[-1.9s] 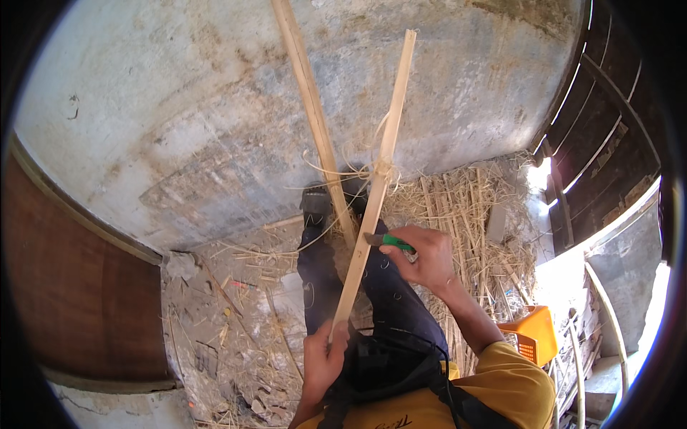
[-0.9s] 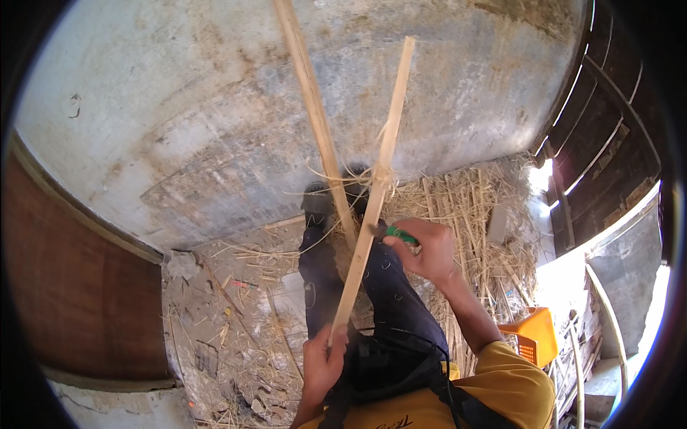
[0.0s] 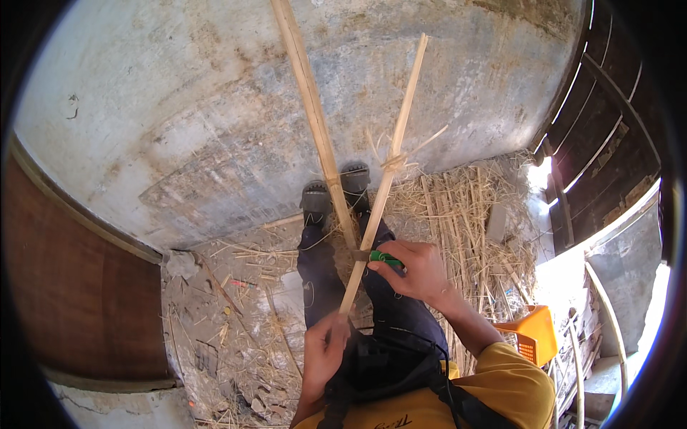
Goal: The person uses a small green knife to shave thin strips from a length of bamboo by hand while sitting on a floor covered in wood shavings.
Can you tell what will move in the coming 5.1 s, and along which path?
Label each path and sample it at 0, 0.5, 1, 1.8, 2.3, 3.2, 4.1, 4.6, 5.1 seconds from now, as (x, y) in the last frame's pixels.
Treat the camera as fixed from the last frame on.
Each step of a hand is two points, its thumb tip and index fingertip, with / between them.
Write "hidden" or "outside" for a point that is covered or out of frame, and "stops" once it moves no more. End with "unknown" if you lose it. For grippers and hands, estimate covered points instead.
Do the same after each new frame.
short flat bamboo strip: (388, 183) (395, 201) (395, 203) (385, 192) (386, 206) (381, 191) (382, 206) (390, 197) (386, 198)
small green knife: (377, 256) (413, 206) (419, 202) (390, 242) (406, 208) (381, 252) (410, 212) (397, 253) (396, 244)
left hand: (342, 319)/(352, 310) (345, 331)/(350, 330) (345, 331)/(352, 331) (340, 324)/(345, 314) (341, 333)/(341, 322) (344, 324)/(338, 304) (343, 332)/(336, 316) (350, 324)/(339, 305) (347, 329)/(337, 308)
right hand: (371, 264)/(380, 252) (403, 214)/(412, 209) (409, 206)/(422, 209) (382, 249)/(389, 240) (398, 213)/(405, 206) (376, 257)/(386, 247) (399, 213)/(403, 208) (387, 262)/(395, 251) (388, 253)/(399, 243)

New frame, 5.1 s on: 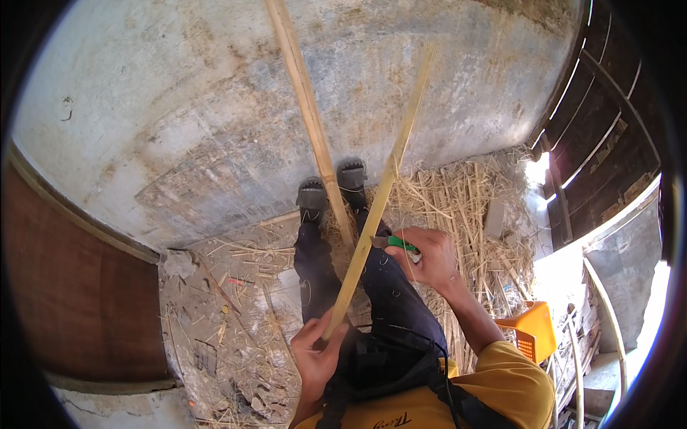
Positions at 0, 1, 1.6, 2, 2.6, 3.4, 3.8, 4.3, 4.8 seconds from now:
short flat bamboo strip: (383, 195) (374, 199) (385, 200) (375, 189) (387, 177) (383, 145) (383, 134) (376, 129) (376, 130)
small green knife: (394, 241) (408, 206) (399, 205) (378, 246) (383, 254) (367, 268) (363, 278) (355, 285) (356, 282)
left hand: (345, 328)/(335, 307) (340, 332)/(337, 317) (338, 326)/(350, 320) (334, 312)/(353, 312) (353, 310)/(361, 300) (346, 303)/(351, 310) (347, 303)/(352, 306) (359, 301)/(356, 294) (360, 297)/(355, 290)
right hand: (386, 251)/(396, 241) (392, 202)/(394, 205) (401, 195)/(394, 218) (373, 254)/(379, 247) (362, 261)/(365, 260) (363, 277)/(369, 263) (358, 290)/(366, 273) (353, 295)/(359, 280) (355, 289)/(360, 275)

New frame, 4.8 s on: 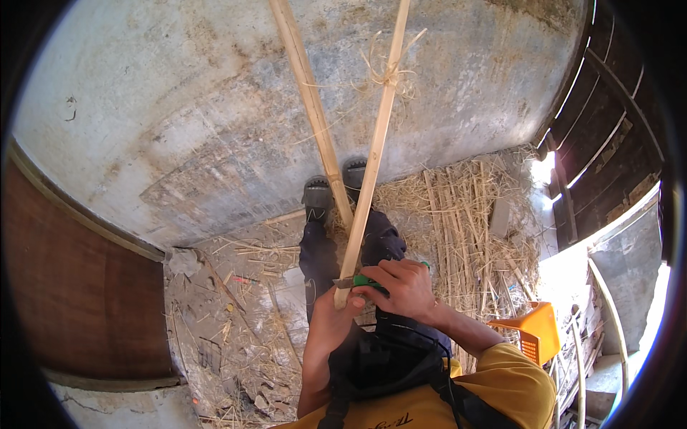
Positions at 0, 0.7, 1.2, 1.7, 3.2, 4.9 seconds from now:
short flat bamboo strip: (381, 129) (391, 161) (376, 142) (379, 140) (385, 161) (392, 185)
small green knife: (361, 281) (417, 199) (373, 268) (368, 271) (376, 259) (410, 211)
left hand: (364, 296)/(360, 289) (352, 318)/(356, 330) (337, 297)/(350, 319) (339, 297)/(349, 318) (339, 314)/(346, 334) (349, 322)/(351, 330)
right hand: (360, 289)/(365, 275) (408, 205)/(417, 198) (368, 278)/(375, 263) (365, 280)/(374, 265) (372, 268)/(379, 257) (402, 219)/(409, 212)

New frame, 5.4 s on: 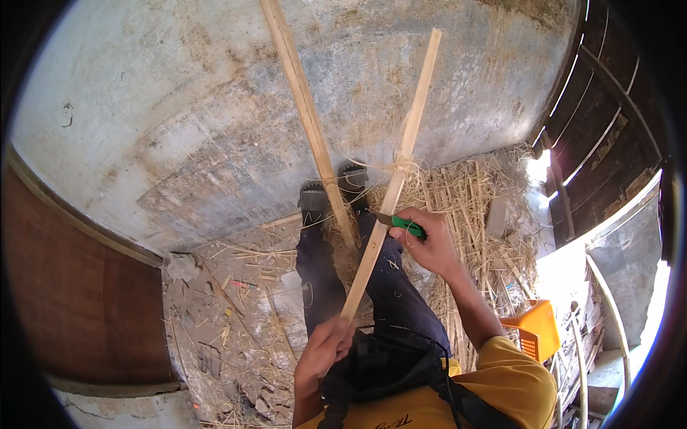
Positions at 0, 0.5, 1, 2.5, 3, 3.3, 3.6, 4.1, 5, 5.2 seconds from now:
short flat bamboo strip: (394, 188) (390, 176) (378, 172) (385, 192) (374, 191) (380, 209) (378, 212) (378, 193) (382, 212) (381, 211)
small green knife: (400, 222) (376, 257) (384, 246) (394, 234) (385, 226) (401, 198) (403, 204) (385, 238) (401, 202) (409, 206)
left hand: (344, 317)/(352, 332) (342, 310)/(349, 325) (341, 306)/(345, 318) (345, 320)/(342, 326) (338, 325)/(336, 329) (339, 334)/(336, 339) (337, 336)/(336, 344) (331, 320)/(347, 334) (338, 334)/(343, 344) (337, 333)/(342, 345)
right hand: (390, 233)/(396, 223) (373, 267)/(377, 254) (378, 256)/(386, 245) (385, 245)/(394, 235) (379, 234)/(388, 223) (392, 207)/(398, 200) (394, 207)/(395, 211) (380, 243)/(386, 235) (396, 207)/(403, 203) (396, 205)/(399, 207)

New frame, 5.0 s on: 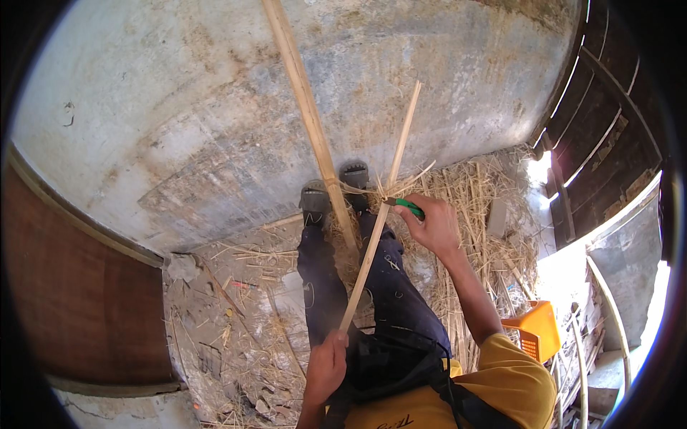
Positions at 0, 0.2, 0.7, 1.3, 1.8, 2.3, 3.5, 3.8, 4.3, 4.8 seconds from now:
short flat bamboo strip: (383, 212) (383, 212) (385, 204) (384, 198) (387, 210) (374, 199) (384, 176) (391, 198) (384, 182) (384, 201)
small green knife: (403, 203) (411, 207) (390, 232) (388, 234) (404, 204) (403, 222) (380, 258) (403, 224) (374, 276) (398, 229)
left hand: (340, 334)/(344, 344) (338, 333)/(343, 345) (335, 324)/(346, 345) (333, 328)/(345, 347) (336, 337)/(345, 354) (331, 323)/(343, 329) (343, 311)/(344, 314) (347, 323)/(348, 332) (342, 315)/(347, 325) (343, 331)/(346, 338)
right hand: (398, 207)/(404, 204) (398, 206)/(401, 208) (384, 239)/(390, 232) (384, 241)/(394, 231) (398, 210)/(404, 204) (396, 228)/(406, 212) (375, 268)/(380, 255) (396, 234)/(403, 223) (369, 284)/(373, 271) (394, 238)/(399, 227)

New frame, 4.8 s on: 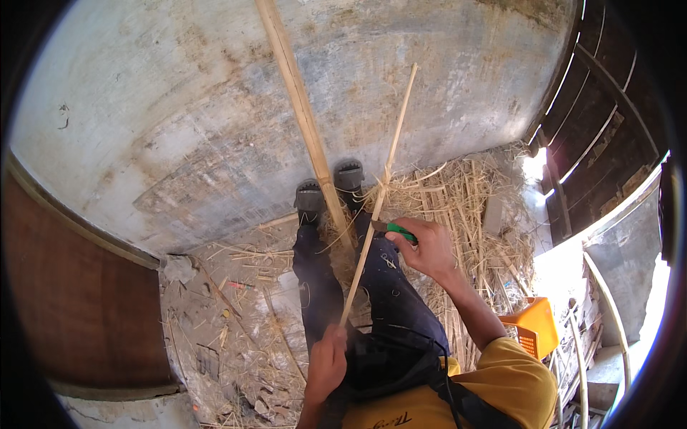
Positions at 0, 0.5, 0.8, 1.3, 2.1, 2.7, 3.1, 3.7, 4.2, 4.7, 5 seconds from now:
short flat bamboo strip: (380, 199) (373, 209) (371, 212) (366, 183) (371, 188) (376, 212) (385, 201) (366, 193) (359, 188) stops
small green knife: (394, 227) (396, 204) (394, 212) (363, 277) (375, 249) (401, 210) (403, 218) (381, 236) (377, 258) (370, 262) (368, 264)
left hand: (340, 330)/(343, 337) (334, 335)/(337, 343) (330, 335)/(335, 344) (329, 314)/(339, 329) (332, 322)/(342, 337) (331, 336)/(340, 349) (334, 322)/(347, 341) (347, 288)/(359, 288) (340, 280)/(350, 295) (340, 281)/(348, 301) (337, 285)/(345, 305)
right hand: (390, 236)/(395, 226) (385, 215)/(390, 208) (389, 210)/(386, 221) (360, 285)/(363, 271) (370, 254)/(377, 241) (389, 211)/(386, 216) (394, 223)/(386, 225) (357, 245)/(358, 234) (373, 268)/(377, 248) (366, 272)/(370, 256) (364, 274)/(369, 256)

